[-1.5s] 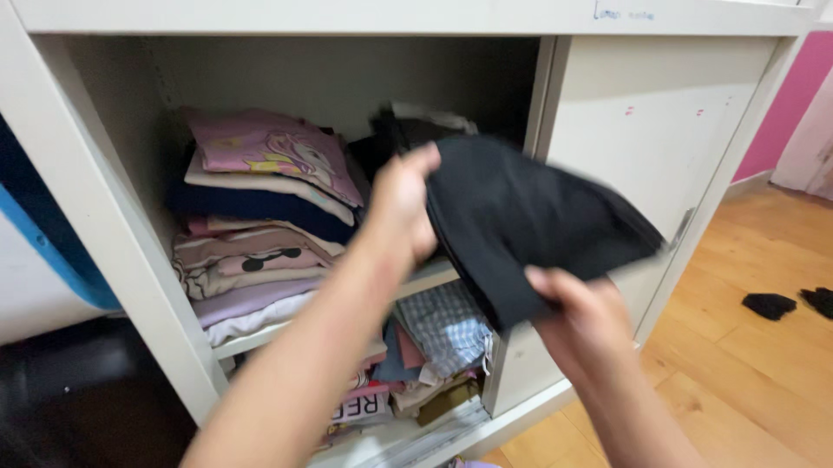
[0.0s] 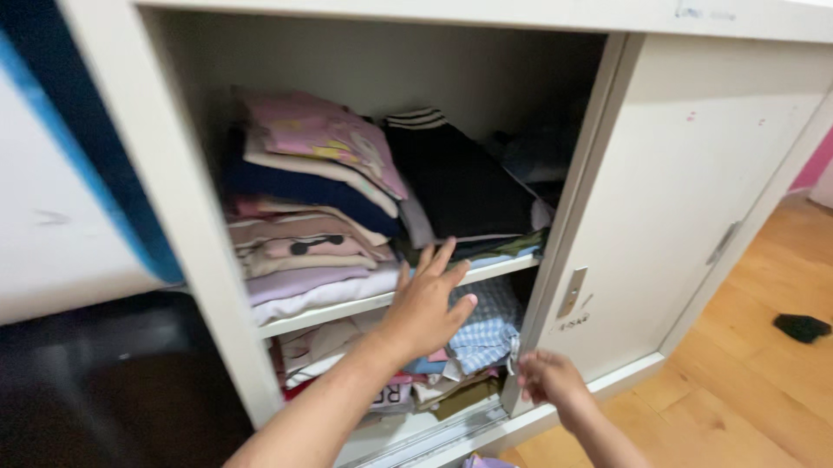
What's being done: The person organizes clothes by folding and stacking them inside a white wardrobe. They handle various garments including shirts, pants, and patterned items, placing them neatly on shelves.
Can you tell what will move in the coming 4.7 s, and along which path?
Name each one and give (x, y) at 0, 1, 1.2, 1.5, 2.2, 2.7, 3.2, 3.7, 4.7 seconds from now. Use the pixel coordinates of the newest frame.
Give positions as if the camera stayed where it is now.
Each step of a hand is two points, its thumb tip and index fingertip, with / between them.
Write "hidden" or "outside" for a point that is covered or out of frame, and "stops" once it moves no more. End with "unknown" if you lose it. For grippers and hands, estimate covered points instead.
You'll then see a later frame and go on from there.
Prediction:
stack of pink unicorn, cream and navy clothes: (312, 156) (293, 125) (262, 96) (322, 267) outside outside outside stops
pale pink shirt with cartoon outline: hidden hidden hidden hidden (312, 177) (312, 177) (312, 177) (306, 171) (328, 222)
cream bear shirt with red-trimmed collar: hidden hidden hidden hidden (324, 206) (324, 206) (324, 206) (321, 223) (311, 280)
left hand: (471, 302)/(465, 265) (285, 259)/(308, 236) (289, 253)/(338, 240) (301, 267)/(351, 247) (452, 427)/(470, 437) (454, 442)/(449, 436) (352, 301)/(336, 260) (357, 303)/(320, 256) (298, 259)/(343, 245)
right hand: (526, 361)/(520, 366) (305, 167)/(312, 111) (295, 137)/(291, 78) (431, 349)/(363, 262) outside outside (397, 341)/(394, 335) (291, 213)/(281, 164) (391, 302)/(355, 260)

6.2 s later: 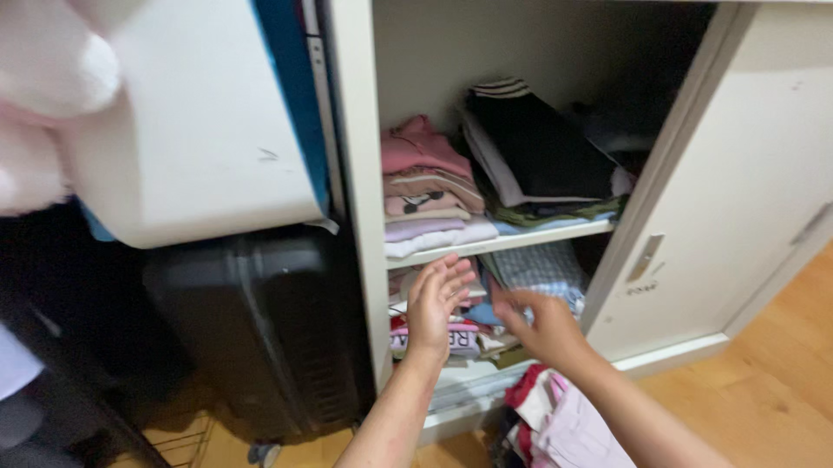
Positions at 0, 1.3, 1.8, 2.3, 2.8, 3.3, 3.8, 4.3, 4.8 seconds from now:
pink collared button shirt: (419, 149) (479, 294) (600, 414) (580, 438) (512, 378) stops
mauve striped Louis Vuitton shirt: (427, 179) (535, 432) outside outside hidden hidden hidden hidden hidden
pink Mickey and friends print garment: (423, 203) (423, 203) (423, 203) (423, 203) (423, 203) (423, 203) (404, 176) stops
left hand: (438, 269)/(454, 259) (433, 251)/(474, 237) (541, 350)/(574, 354) (472, 378)/(476, 382) (432, 302)/(449, 296) (388, 264)/(396, 240) (393, 271)/(391, 257) (394, 275)/(395, 258) (438, 278)/(407, 244)
right hand: (502, 314)/(499, 305) (573, 384)/(524, 346) outside outside (506, 308)/(503, 295) (412, 226)/(381, 183) (410, 200)/(398, 178) (405, 240)/(384, 194) (401, 246)/(381, 194)

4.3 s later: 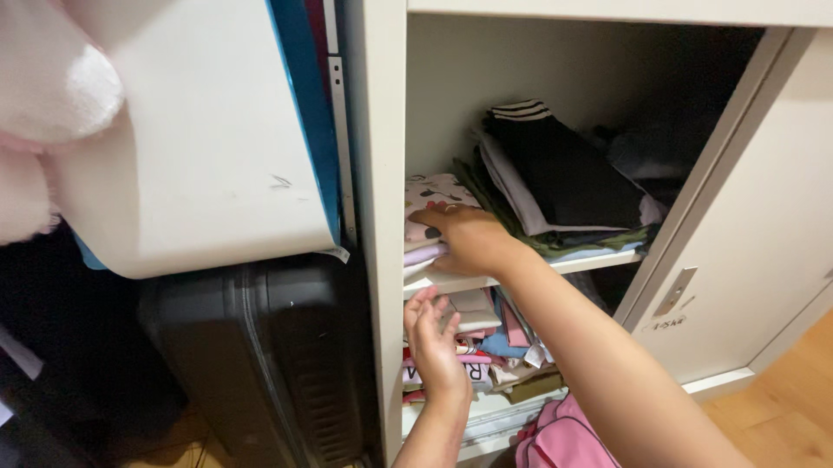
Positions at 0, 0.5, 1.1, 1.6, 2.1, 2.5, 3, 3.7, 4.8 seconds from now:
pink Mickey and friends print garment: (436, 205) (439, 205) (444, 210) (443, 210) (435, 199) (446, 207) (445, 224) stops
left hand: (425, 307)/(424, 287) (476, 314)/(443, 277) (461, 307)/(419, 269) (467, 309)/(444, 275) (467, 323)/(447, 271) (465, 323)/(446, 273) (469, 319)/(447, 274) (446, 264)/(445, 235) outside
right hand: (437, 270)/(414, 220) (433, 277)/(412, 221) (446, 259)/(434, 215) (423, 247)/(415, 223) (434, 203)/(435, 187) (440, 267)/(415, 216) (485, 257)/(458, 227) (492, 268)/(489, 262) outside

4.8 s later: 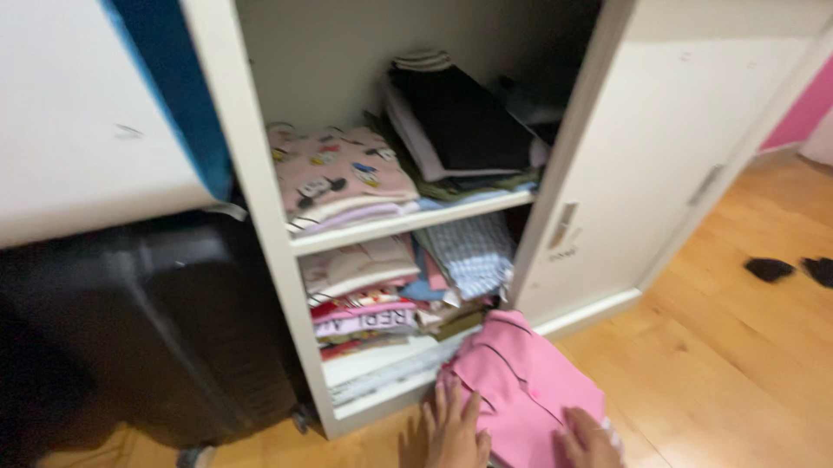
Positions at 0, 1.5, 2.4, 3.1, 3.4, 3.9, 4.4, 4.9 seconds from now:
pink collared button shirt: (523, 387) (517, 411) (437, 128) (353, 152) (340, 149) (349, 153) stops
mauve striped Louis Vuitton shirt: hidden (510, 351) (510, 351) (510, 351) (510, 351) (553, 402) (553, 424) (548, 412)
left hand: (484, 433)/(475, 389) (486, 441)/(495, 429) (363, 89)/(328, 34) (396, 210)/(368, 163) (397, 217)/(364, 166) (484, 385)/(473, 363) outside/(555, 455) (515, 424)/(496, 412)
right hand: (558, 421)/(566, 403) (597, 396)/(562, 407) (490, 90)/(476, 82) (383, 117)/(390, 128) (384, 146)/(387, 137) (575, 365)/(566, 368) outside (575, 381)/(577, 378)

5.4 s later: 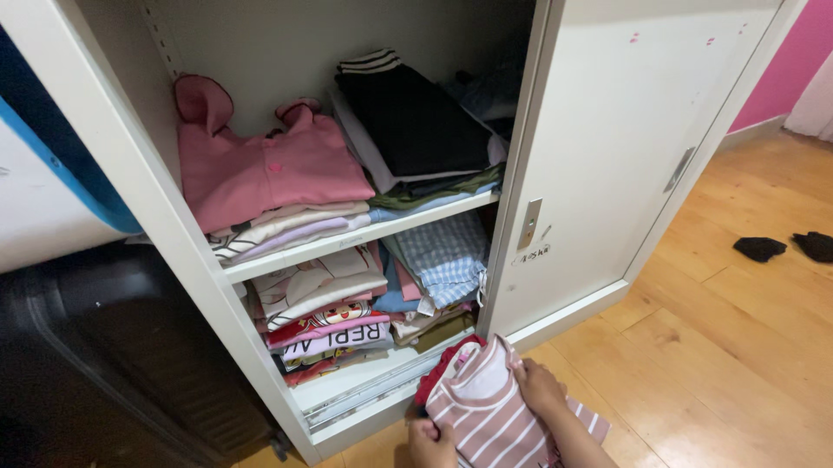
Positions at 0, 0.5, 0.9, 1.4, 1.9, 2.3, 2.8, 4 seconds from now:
mauve striped Louis Vuitton shirt: (501, 413) (506, 408) (522, 413) (523, 404) (507, 407) (473, 409) (442, 400) (289, 156)
left hand: (451, 421)/(436, 410) (465, 448)/(449, 445) (460, 450)/(458, 455) (491, 429)/(506, 420) (487, 399)/(486, 388) (444, 402)/(458, 386) (368, 424)/(388, 367) (296, 209)/(236, 153)
right hand: (515, 364)/(524, 360) (534, 417)/(539, 412) (488, 445)/(487, 423) (499, 403)/(498, 401) (593, 415)/(587, 447) (521, 403)/(476, 415) (498, 390)/(483, 379) (343, 144)/(332, 132)

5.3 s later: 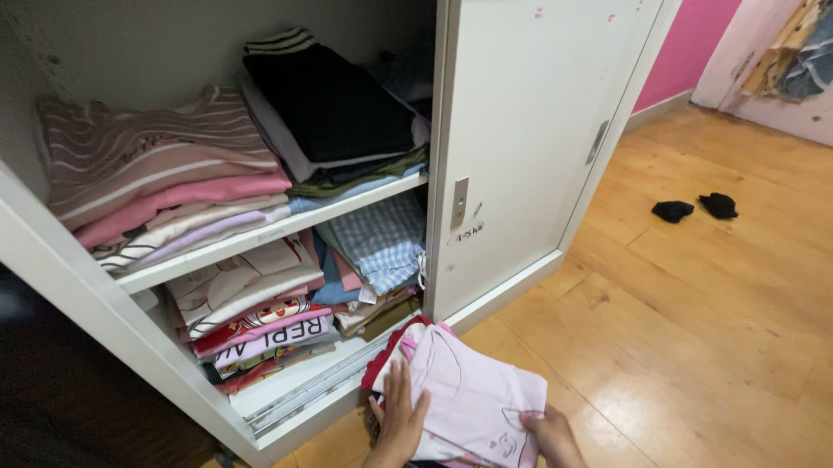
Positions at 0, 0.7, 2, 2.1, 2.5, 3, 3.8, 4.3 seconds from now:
pale pink shirt with cartoon outline: (475, 396) (632, 364) (561, 312) (561, 312) (561, 312) hidden hidden hidden
white shirt with pink bows: hidden (479, 395) (476, 382) (506, 379) (599, 360) (577, 355) (574, 359) hidden
cream bear shirt with red-trimmed collar: (388, 364) (388, 364) (388, 364) (388, 364) (388, 364) (388, 364) (450, 384) (510, 349)
left hand: (431, 392)/(407, 357) (446, 396)/(418, 355) (423, 366)/(413, 351) (426, 370)/(412, 351) (437, 383)/(409, 353) (434, 384)/(407, 353) (369, 386)/(369, 386) (390, 416)/(399, 423)
right hand: (524, 411)/(522, 403) (667, 347)/(659, 343) (517, 372)/(518, 366) (545, 362)/(543, 355) (627, 338)/(624, 336) (604, 379)/(606, 369) (516, 401)/(524, 400) (567, 351)/(563, 342)

